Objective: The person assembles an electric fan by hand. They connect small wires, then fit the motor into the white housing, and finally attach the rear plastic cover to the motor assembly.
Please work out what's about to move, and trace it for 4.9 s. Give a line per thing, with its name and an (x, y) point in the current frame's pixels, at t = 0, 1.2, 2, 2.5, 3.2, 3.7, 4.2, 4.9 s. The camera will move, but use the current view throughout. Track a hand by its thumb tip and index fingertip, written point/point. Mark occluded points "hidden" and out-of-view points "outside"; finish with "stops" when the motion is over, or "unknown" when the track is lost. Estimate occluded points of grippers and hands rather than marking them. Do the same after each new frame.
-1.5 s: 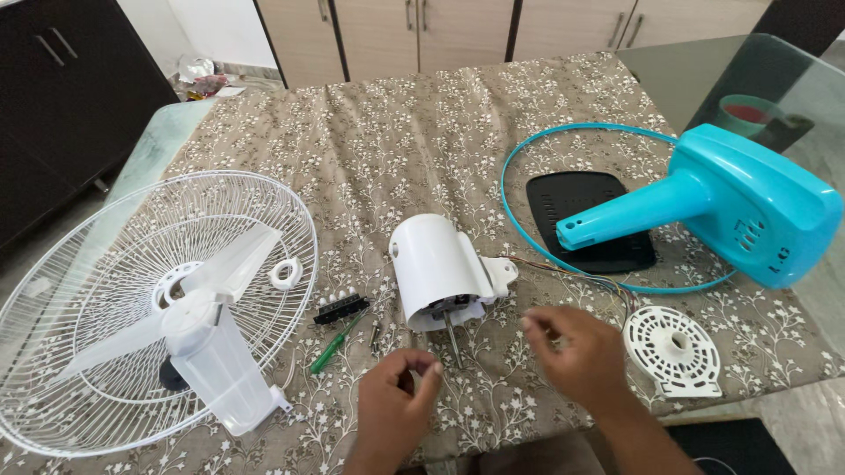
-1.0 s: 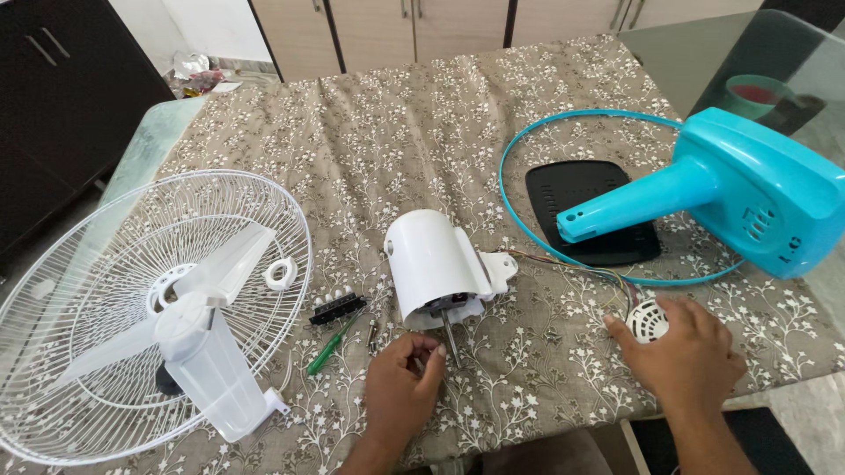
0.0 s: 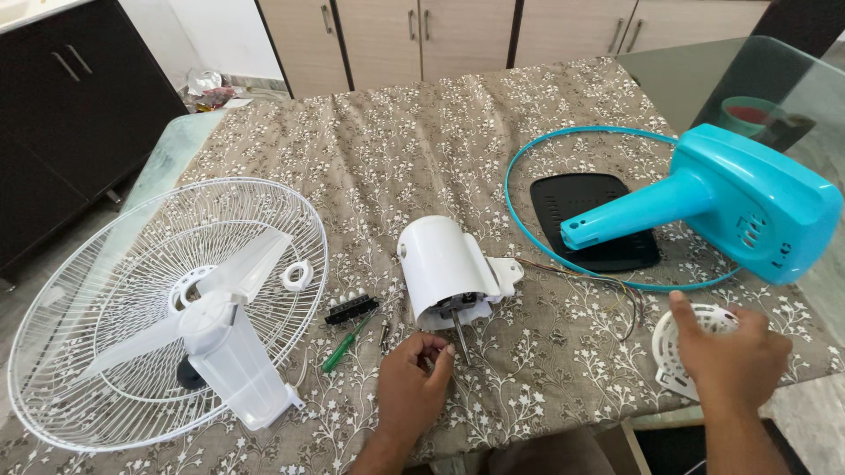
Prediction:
white round slotted plastic cover: (689, 347) (470, 390) (461, 378) (492, 371) (466, 356) (468, 356) (472, 359) (481, 325)
left hand: (449, 349)/(445, 351) (434, 378)/(441, 356) (449, 394)/(449, 368) (416, 350)/(413, 337) (411, 337)/(411, 296) (441, 347)/(413, 294) (466, 373)/(413, 297) (462, 368)/(420, 295)
right hand: (672, 302)/(736, 320) (505, 358)/(493, 341) (493, 381)/(484, 350) (516, 362)/(511, 347) (484, 355)/(486, 338) (488, 356)/(494, 339) (486, 350)/(495, 328) (494, 317)/(514, 302)

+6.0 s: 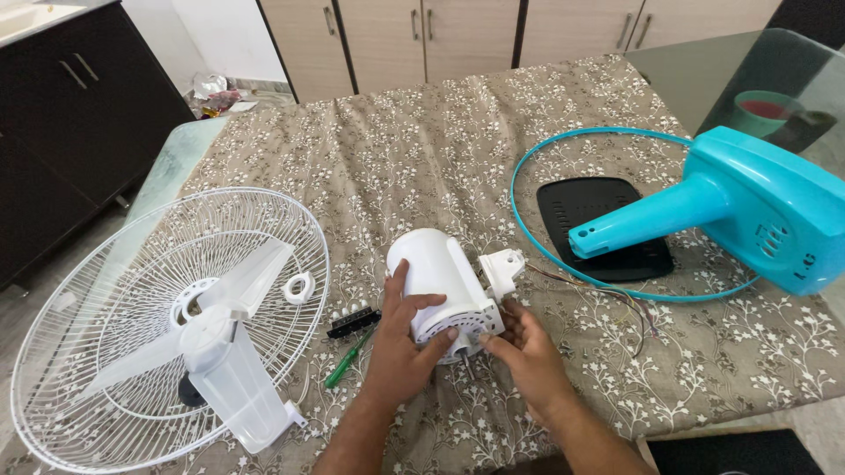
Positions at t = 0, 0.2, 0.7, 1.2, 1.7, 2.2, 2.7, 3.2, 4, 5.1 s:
white round slotted plastic cover: (461, 332) (454, 330) (447, 314) (462, 328) (471, 336) (489, 332) (486, 341) (474, 330) (461, 317) (467, 324)
white fan motor housing with wires: (438, 280) (431, 278) (432, 264) (440, 278) (445, 285) (463, 282) (462, 285) (452, 276) (444, 266) (444, 274)
left hand: (453, 333)/(442, 302) (443, 327)/(431, 300) (421, 315)/(403, 284) (446, 323)/(408, 295) (465, 343)/(422, 293) (485, 345)/(444, 287) (447, 327)/(442, 286) (435, 306)/(428, 271) (417, 285)/(411, 263) (445, 298)/(412, 267)
right hand: (482, 335)/(501, 303) (479, 339)/(492, 304) (485, 309)/(492, 272) (491, 311)/(494, 278) (490, 316)/(489, 283) (500, 319)/(503, 279) (499, 329)/(505, 281) (483, 326)/(492, 267) (495, 296)/(492, 288) (482, 305)/(491, 266)

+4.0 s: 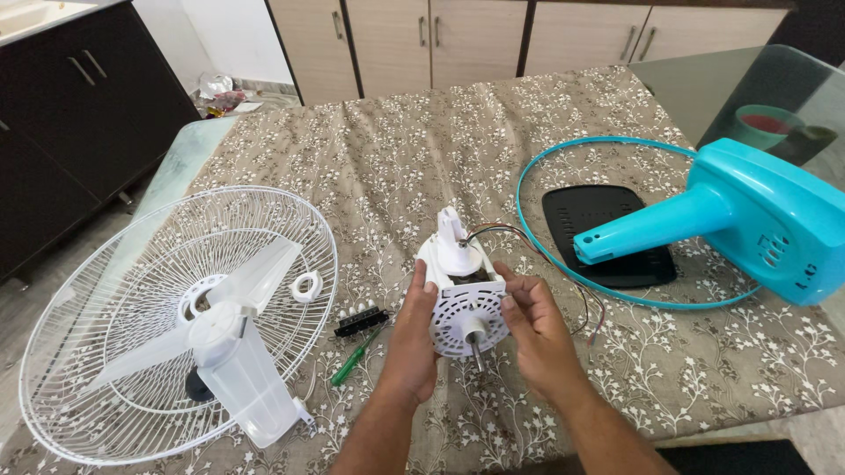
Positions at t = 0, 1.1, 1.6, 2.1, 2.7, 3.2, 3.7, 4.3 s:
white round slotted plastic cover: (470, 319) (476, 326) (474, 334) (467, 340) (457, 329) (449, 313) (455, 299) (479, 278)
white fan motor housing with wires: (456, 268) (456, 276) (455, 282) (453, 285) (448, 279) (442, 262) (445, 256) (475, 328)
left hand: (428, 286)/(421, 264) (455, 300)/(422, 268) (453, 312)/(419, 278) (441, 318)/(422, 277) (419, 304)/(413, 273) (406, 283)/(416, 263) (414, 274)/(428, 261) (441, 286)/(448, 298)
right hand: (505, 299)/(501, 291) (492, 307)/(501, 269) (486, 319)/(497, 272) (481, 327)/(486, 285) (478, 359)/(474, 282) (471, 344)/(473, 268) (485, 304)/(483, 261) (512, 277)/(502, 252)

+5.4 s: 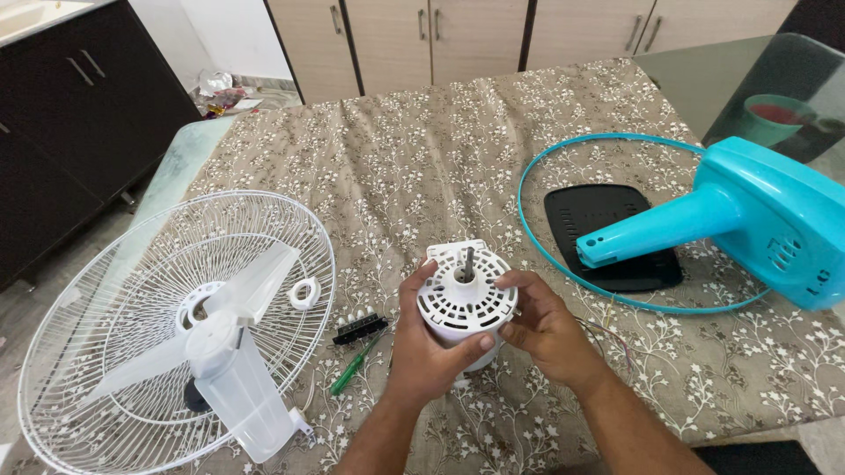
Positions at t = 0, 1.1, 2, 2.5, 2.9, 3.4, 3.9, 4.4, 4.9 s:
white round slotted plastic cover: (466, 288) (462, 290) (468, 296) (469, 296) (467, 297) (469, 297) (468, 300) (472, 298) (477, 308)
white fan motor housing with wires: (471, 340) (467, 342) (468, 349) (468, 350) (464, 349) (466, 351) (464, 352) (467, 350) (464, 356)
left hand: (488, 336)/(433, 266) (492, 334)/(433, 273) (499, 352)/(444, 292) (495, 357)/(443, 292) (492, 354)/(425, 272) (435, 307)/(427, 263) (435, 305)/(436, 262) (433, 282)/(438, 261) (437, 291)/(440, 270)
right hand: (496, 328)/(497, 286) (496, 327)/(494, 258) (505, 313)/(497, 261) (509, 310)/(508, 256) (473, 332)/(492, 273) (478, 337)/(503, 265) (495, 288)/(489, 271) (491, 280)/(481, 261) (496, 293)/(487, 265)

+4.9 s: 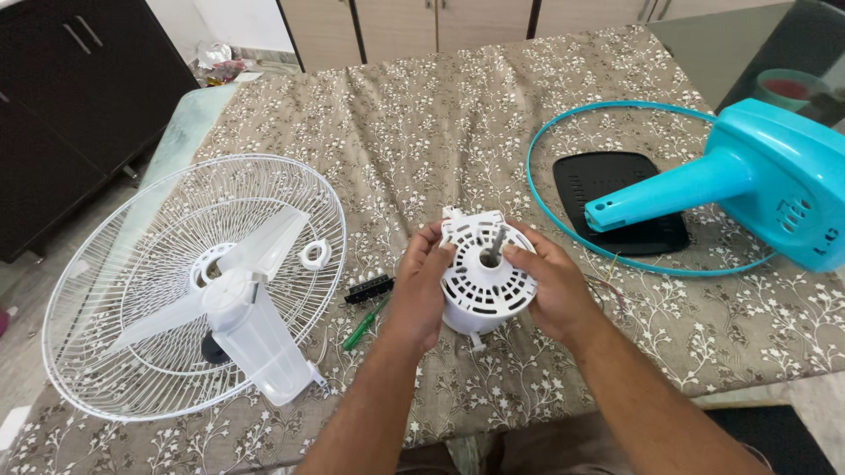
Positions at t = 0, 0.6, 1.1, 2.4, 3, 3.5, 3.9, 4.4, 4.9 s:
white round slotted plastic cover: (488, 265) (506, 306) (503, 314) (528, 320) (528, 315) (527, 316) (527, 321) (522, 317) (502, 310)
white fan motor housing with wires: (475, 311) (486, 294) (482, 298) (497, 294) (497, 291) (496, 292) (496, 296) (494, 293) (478, 290)
left hand: (451, 247)/(453, 228) (473, 270)/(471, 247) (472, 276)/(477, 262) (498, 311)/(492, 249) (498, 304)/(492, 244) (497, 307)/(500, 256) (497, 307)/(496, 270) (495, 287)/(498, 270) (455, 269)/(471, 267)
right hand: (508, 250)/(499, 225) (518, 268)/(496, 246) (510, 271)/(494, 254) (504, 275)/(506, 270) (504, 265)/(498, 262) (500, 268)/(504, 269) (498, 276)/(516, 279) (497, 274)/(502, 262) (507, 265)/(480, 247)

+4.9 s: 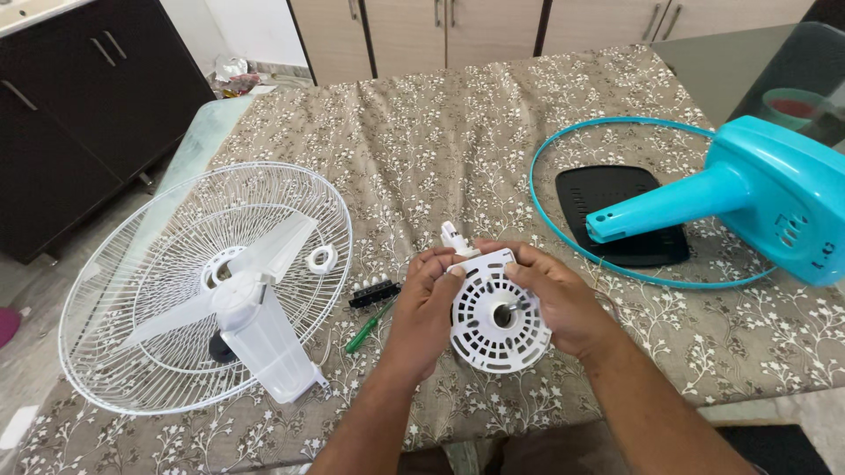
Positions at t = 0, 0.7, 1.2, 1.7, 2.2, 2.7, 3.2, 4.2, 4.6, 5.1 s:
white round slotted plastic cover: (500, 313) (481, 321) (463, 339) (503, 318) (542, 330) (533, 339) (529, 342) (480, 264) (485, 264) (483, 257)
white fan motor housing with wires: (478, 293) (465, 298) (450, 309) (481, 297) (514, 300) (506, 302) (501, 304) (477, 314) stops
left hand: (456, 272)/(472, 270) (460, 276)/(464, 278) (459, 287)/(462, 291) (483, 313)/(462, 253) (523, 323)/(515, 268) (486, 264)/(512, 278) (485, 265)/(501, 283) (453, 281)/(446, 237) (454, 282)/(455, 241) (444, 245)/(455, 236)
right hand: (506, 269)/(481, 250) (485, 277)/(475, 257) (462, 298)/(458, 268) (510, 278)/(487, 263) (524, 281)/(526, 288) (513, 288)/(538, 295) (505, 291)/(533, 297) (508, 282)/(503, 230) (514, 282)/(511, 226) (522, 244)/(502, 220)

